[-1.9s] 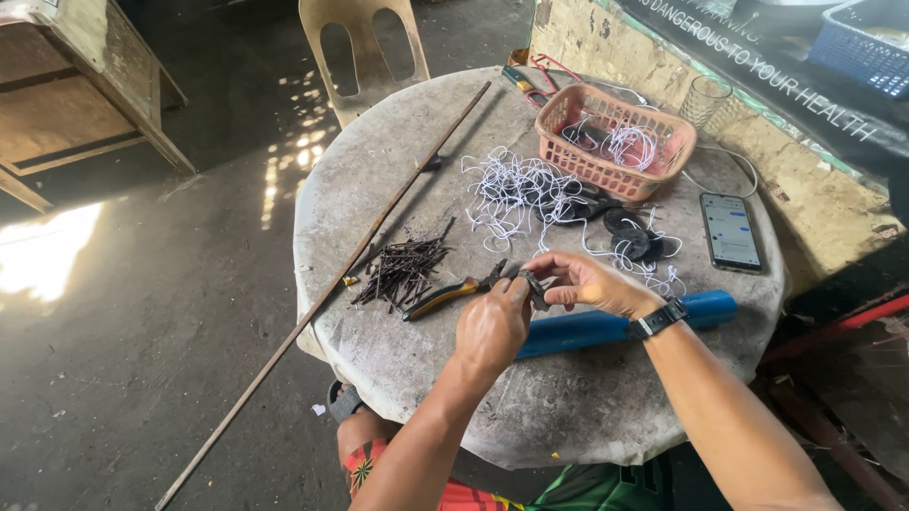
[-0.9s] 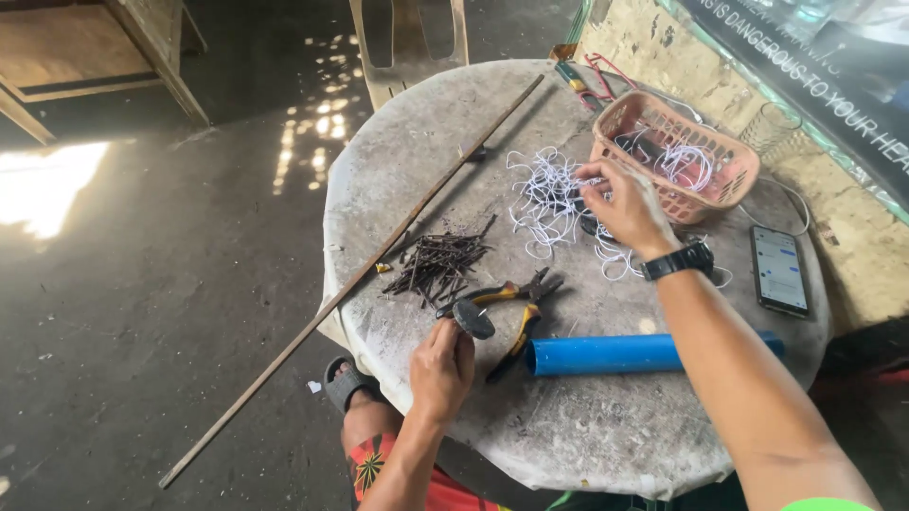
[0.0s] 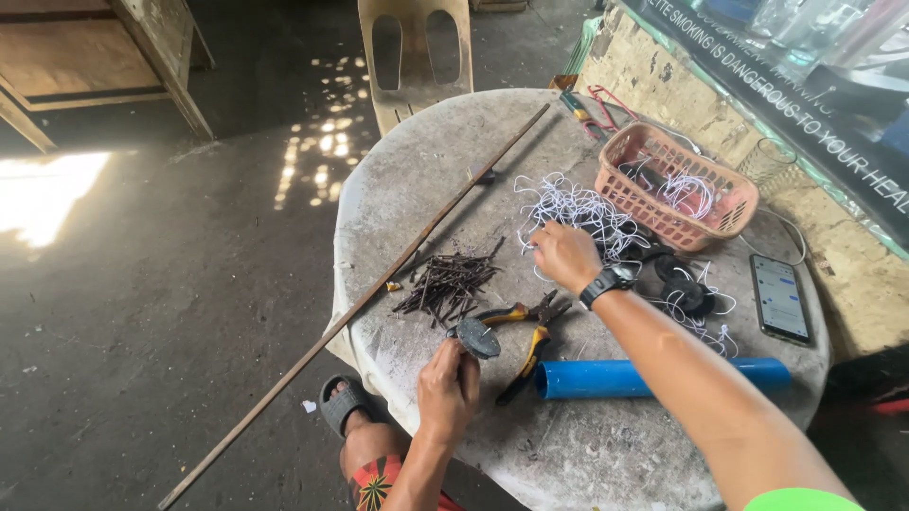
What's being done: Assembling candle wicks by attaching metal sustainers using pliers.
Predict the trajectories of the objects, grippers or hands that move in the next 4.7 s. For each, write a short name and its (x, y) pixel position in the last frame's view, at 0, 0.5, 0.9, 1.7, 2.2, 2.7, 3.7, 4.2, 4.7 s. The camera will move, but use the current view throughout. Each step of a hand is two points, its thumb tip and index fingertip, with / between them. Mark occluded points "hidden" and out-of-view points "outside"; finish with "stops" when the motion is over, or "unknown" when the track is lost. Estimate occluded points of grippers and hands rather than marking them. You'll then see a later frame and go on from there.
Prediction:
black rubber disc: (477, 338) (479, 335) (480, 338) (593, 291) (593, 280) (599, 284) (643, 334) (624, 327) (622, 327)
white string loop: (534, 236) (611, 149) (702, 110) (745, 244) (644, 313) (647, 306) (666, 311) (652, 313) (619, 345)
dark-handled hook tool: (463, 362) (465, 358) (465, 363) (596, 367) (588, 319) (589, 321) (609, 353) (595, 351) hidden
left hand: (464, 357)/(467, 367) (468, 354)/(471, 358) (469, 358)/(471, 362) (609, 306)/(609, 302) (634, 320)/(618, 309) (633, 322)/(619, 316) (642, 350)/(642, 352) (615, 341)/(621, 348) (607, 354)/(617, 343)
right hand: (536, 245)/(534, 245) (617, 116)/(613, 118) outside/(815, 19) outside (668, 327)/(656, 308) (659, 300)/(645, 314) (667, 301)/(654, 300) (664, 316)/(641, 313) (628, 337)/(623, 318)

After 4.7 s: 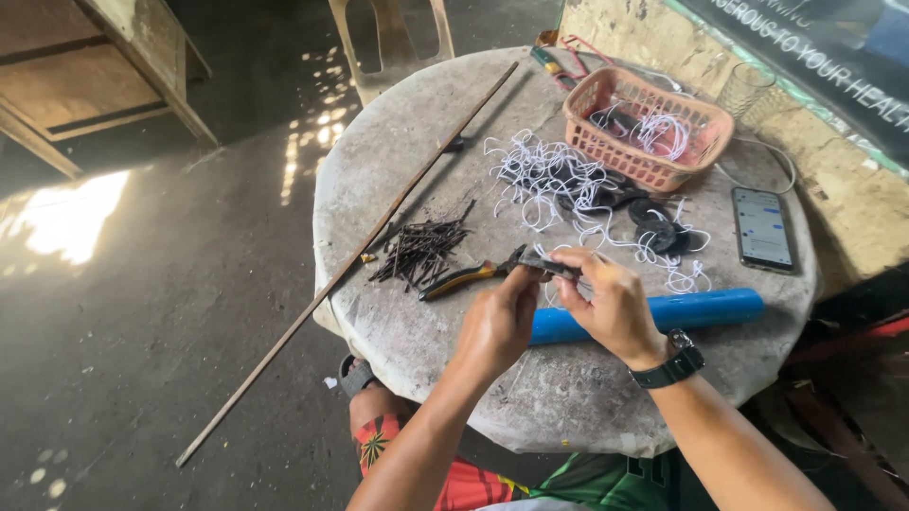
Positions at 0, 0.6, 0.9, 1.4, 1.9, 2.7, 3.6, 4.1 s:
black rubber disc: (550, 265) (559, 251) (557, 256) (562, 258) (563, 259) (568, 256) (579, 252) (579, 253)
white string loop: (550, 284) (554, 286) (555, 288) (558, 290) (559, 245) (568, 303) (574, 301) (585, 299)
small dark stick: hidden hidden hidden (460, 270) (535, 260) (531, 261) (549, 264) hidden
left hand: (534, 292)/(545, 281) (401, 270)/(401, 267) (397, 270)/(388, 272) (460, 277)/(457, 273) (528, 280)/(527, 275) (542, 279)/(543, 273) (566, 266)/(558, 274) (578, 258)/(564, 276)
right hand: (558, 275)/(552, 257) (571, 256)/(568, 249) (565, 262)/(567, 253) (576, 254)/(575, 239) (577, 249)/(570, 233) (579, 250)/(573, 227) (582, 249)/(581, 228) (582, 255)/(580, 233)

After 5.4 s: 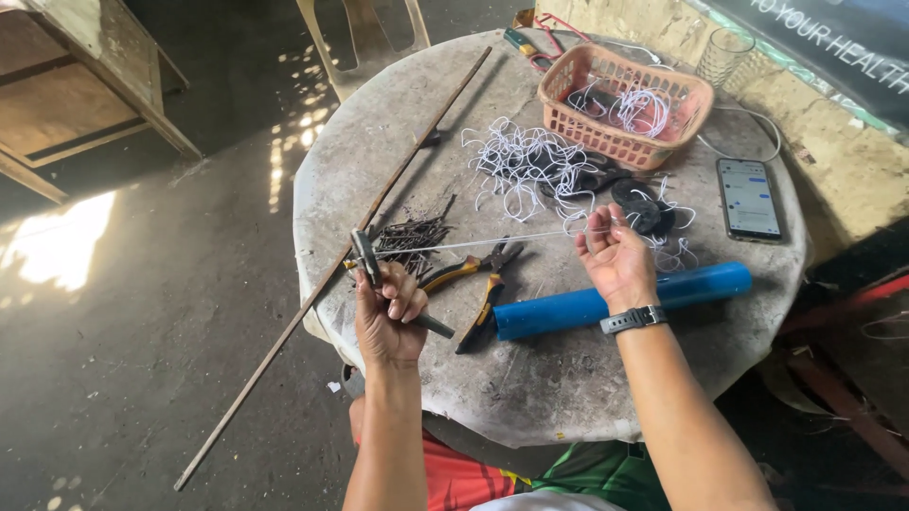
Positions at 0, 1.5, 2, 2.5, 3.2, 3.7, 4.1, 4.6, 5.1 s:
white string loop: (490, 240) hidden (675, 74) (630, 99) hidden hidden hidden hidden hidden
dark-handled hook tool: (423, 319) hidden (410, 295) (422, 298) (407, 293) stops
left hand: (360, 271)/(386, 272) (484, 262)/(484, 243) (421, 288)/(424, 279) (434, 293)/(436, 286) (423, 284)/(422, 277) (421, 284)/(421, 278) (424, 287)/(420, 279) (422, 287)/(420, 279) (421, 296)/(424, 283)

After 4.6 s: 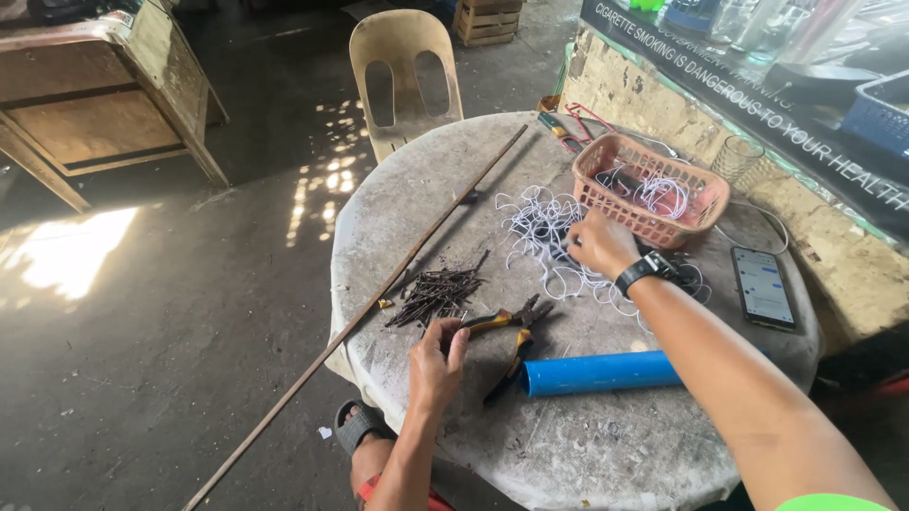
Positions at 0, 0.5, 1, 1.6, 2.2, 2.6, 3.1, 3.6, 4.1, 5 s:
black rubber disc: hidden hidden (574, 287) (569, 309) (557, 323) (478, 321) (463, 337) (460, 335) (476, 325) (493, 264)
white string loop: hidden hidden hidden hidden hidden hidden (549, 271) (585, 185) (638, 198) (673, 195)
dark-handled hook tool: (446, 342) (449, 345) (506, 329) (551, 314) (492, 331) (459, 341) (446, 357) (443, 356) (458, 346) (509, 314)
left hand: (466, 334)/(463, 326) (463, 343)/(467, 331) (521, 324)/(528, 316) (551, 330)/(554, 323) (551, 332)/(548, 328) (477, 338)/(481, 332) (450, 352)/(458, 356) (451, 350)/(454, 353) (479, 340)/(478, 339) (515, 262)/(521, 252)
right hand: (569, 251)/(574, 247) (605, 235)/(618, 240) (587, 288)/(574, 269) (568, 317)/(554, 313) (562, 313)/(552, 299) (583, 291)/(574, 283) (567, 260)/(561, 264) (600, 191)/(596, 195) (604, 227)/(607, 222) (675, 194)/(661, 198)

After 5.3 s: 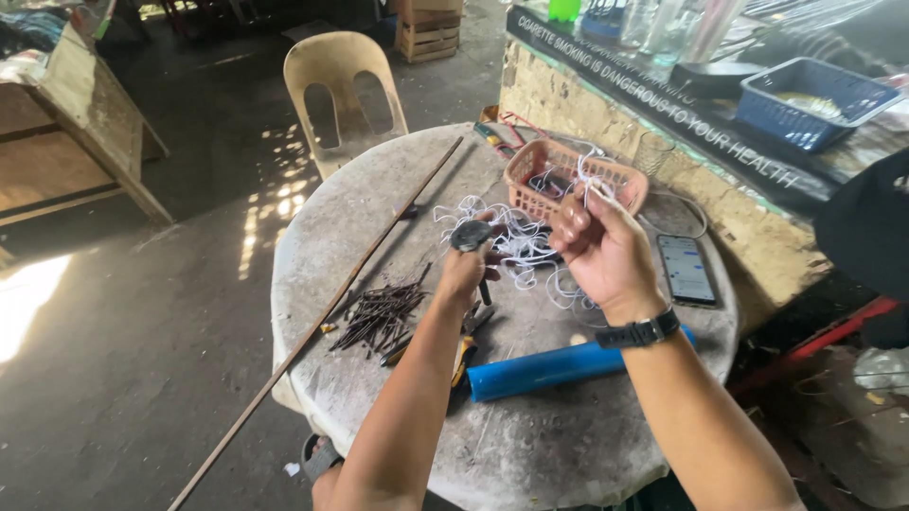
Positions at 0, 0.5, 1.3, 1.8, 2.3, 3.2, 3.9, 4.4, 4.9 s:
black rubber disc: (470, 234) (483, 257) (523, 343) (388, 334) (430, 330) (467, 340) (469, 339) (477, 331) (492, 333)
white string loop: (585, 185) (660, 219) (569, 238) (545, 270) (525, 301) (497, 319) (505, 340) stops
dark-handled hook tool: (483, 285) hidden hidden (427, 372) hidden hidden (445, 351) (456, 337) hidden
left hand: (487, 243)/(490, 217) (492, 272)/(497, 272) (553, 353)/(543, 289) (419, 320)/(408, 284) (458, 331)/(449, 281) (465, 362)/(466, 341) (465, 352)/(471, 351) (468, 338)/(478, 338) (486, 343)/(484, 346)
right hand: (594, 195)/(583, 196) (729, 173)/(714, 168) (651, 163)/(654, 168) (713, 199)/(726, 194) (566, 297)/(552, 274) (512, 327)/(497, 315) (522, 343)/(497, 319) (514, 351)/(491, 328) (497, 355)/(493, 320)

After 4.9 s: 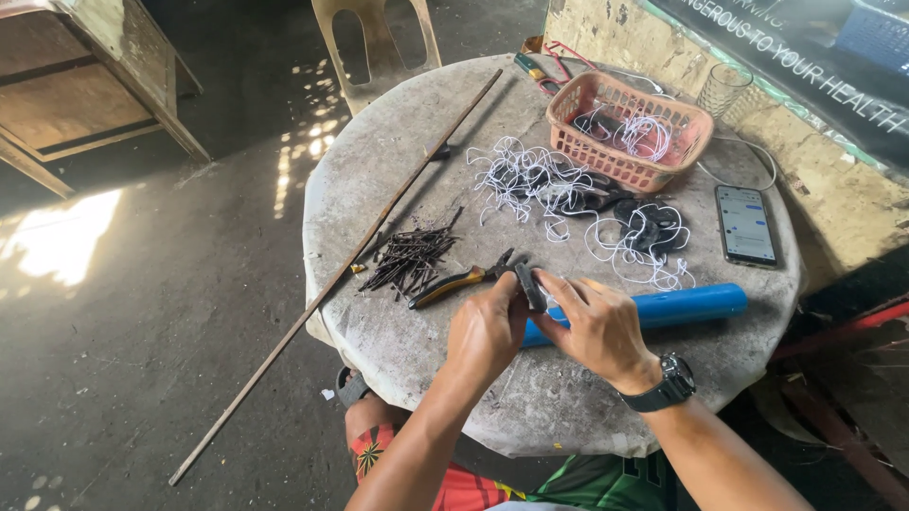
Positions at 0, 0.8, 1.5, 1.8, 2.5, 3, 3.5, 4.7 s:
black rubber disc: (530, 287) (517, 265) (532, 257) (533, 254) (534, 256) (544, 245) stops
white string loop: (548, 297) (517, 286) (529, 282) (530, 280) (531, 283) (533, 284) (538, 279) (555, 284)
small dark stick: hidden hidden hidden hidden hidden (505, 260) (513, 251) (551, 248)
left hand: (523, 296)/(521, 300) (500, 305)/(502, 321) (390, 277)/(381, 271) (403, 272)/(399, 266) (397, 252)/(392, 256) (493, 271)/(486, 267) (515, 269)/(512, 264) (537, 267)/(533, 267)
right hand: (533, 309)/(532, 273) (530, 273)/(519, 262) (541, 262)/(532, 260) (543, 264)/(533, 261) (544, 264)/(537, 270) (551, 243)/(559, 276) (552, 236)/(558, 273) (557, 233)/(555, 281)

